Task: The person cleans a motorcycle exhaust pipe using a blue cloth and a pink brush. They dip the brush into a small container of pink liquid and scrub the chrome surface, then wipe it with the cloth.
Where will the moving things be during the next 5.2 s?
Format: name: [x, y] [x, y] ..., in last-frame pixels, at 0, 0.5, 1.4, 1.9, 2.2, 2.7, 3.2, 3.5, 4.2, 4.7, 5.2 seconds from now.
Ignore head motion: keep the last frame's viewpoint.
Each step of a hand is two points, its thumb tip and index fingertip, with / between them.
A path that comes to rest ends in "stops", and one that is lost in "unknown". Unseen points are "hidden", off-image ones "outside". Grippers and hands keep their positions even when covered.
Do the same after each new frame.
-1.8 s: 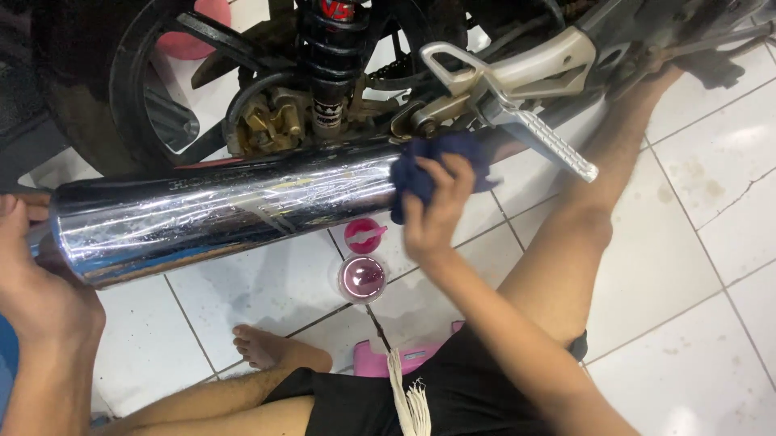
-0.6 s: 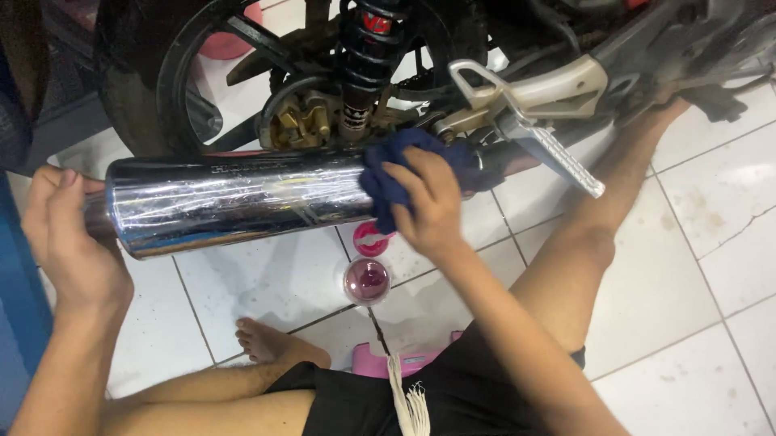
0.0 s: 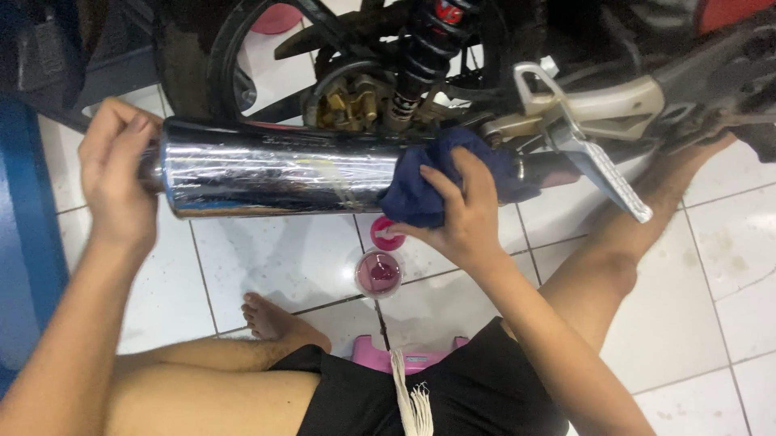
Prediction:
dark blue cloth: [444, 178] [413, 167] [391, 165] [352, 166] [265, 159] [255, 166] [275, 176] [220, 157] [341, 194] [406, 181] [457, 198]
left hand: [146, 123]/[149, 142] [156, 135]/[150, 146] [143, 131]/[146, 150] [143, 134]/[146, 149] [132, 134]/[147, 150] [118, 135]/[141, 156] [118, 131]/[137, 156] [126, 131]/[144, 153] [135, 131]/[162, 143] [145, 133]/[153, 149] [144, 135]/[156, 149]
right hand: [391, 230]/[428, 170] [374, 208]/[395, 146] [358, 219]/[374, 135] [325, 220]/[332, 137] [233, 215]/[217, 130] [224, 228]/[222, 136] [300, 225]/[222, 182] [229, 195]/[161, 124] [329, 232]/[286, 206] [369, 236]/[368, 179] [428, 221]/[420, 198]

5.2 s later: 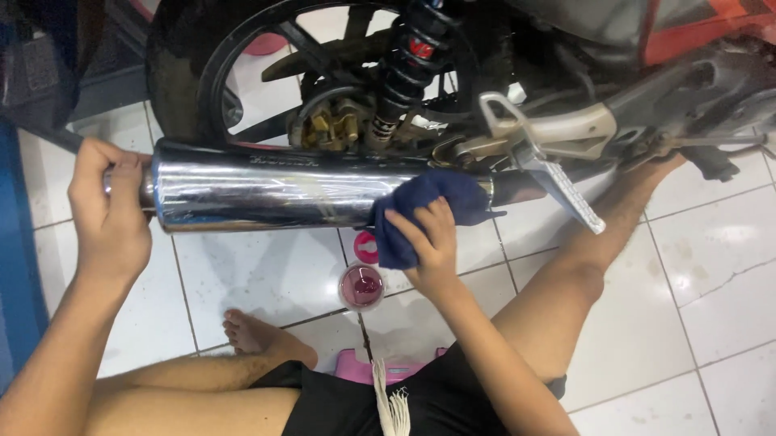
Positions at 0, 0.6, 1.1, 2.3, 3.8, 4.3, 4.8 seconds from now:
dark blue cloth: [427, 213] [446, 202] [462, 214] [475, 226] [494, 213] [500, 204] [501, 204]
left hand: [127, 159]/[138, 172] [125, 160]/[130, 172] [134, 171]/[134, 173] [129, 167]/[139, 165] [120, 166]/[139, 166] [120, 173]/[134, 164] [128, 172]/[131, 165]
right hand: [400, 235]/[392, 214] [429, 232]/[429, 186] [450, 242]/[442, 203] [460, 257]/[472, 213] [489, 247]/[514, 189] [504, 233]/[520, 178] [507, 233]/[509, 176]

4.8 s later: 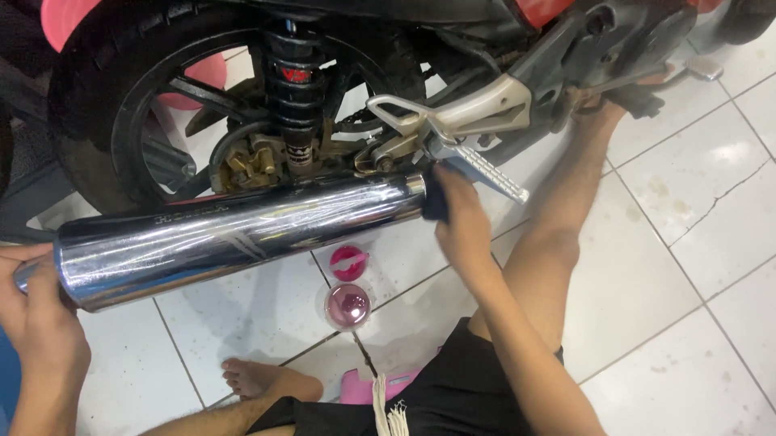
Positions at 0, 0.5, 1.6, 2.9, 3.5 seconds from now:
dark blue cloth: [436, 196] [435, 203] [423, 218] [424, 239] [386, 278]
left hand: [51, 261]/[53, 252] [47, 256]/[57, 249] [39, 264]/[47, 258] [33, 264]/[40, 258] [266, 345]/[262, 332]
right hand: [450, 223]/[436, 168] [447, 231]/[436, 173] [432, 245]/[437, 191] [425, 256]/[437, 215] [386, 281]/[398, 256]

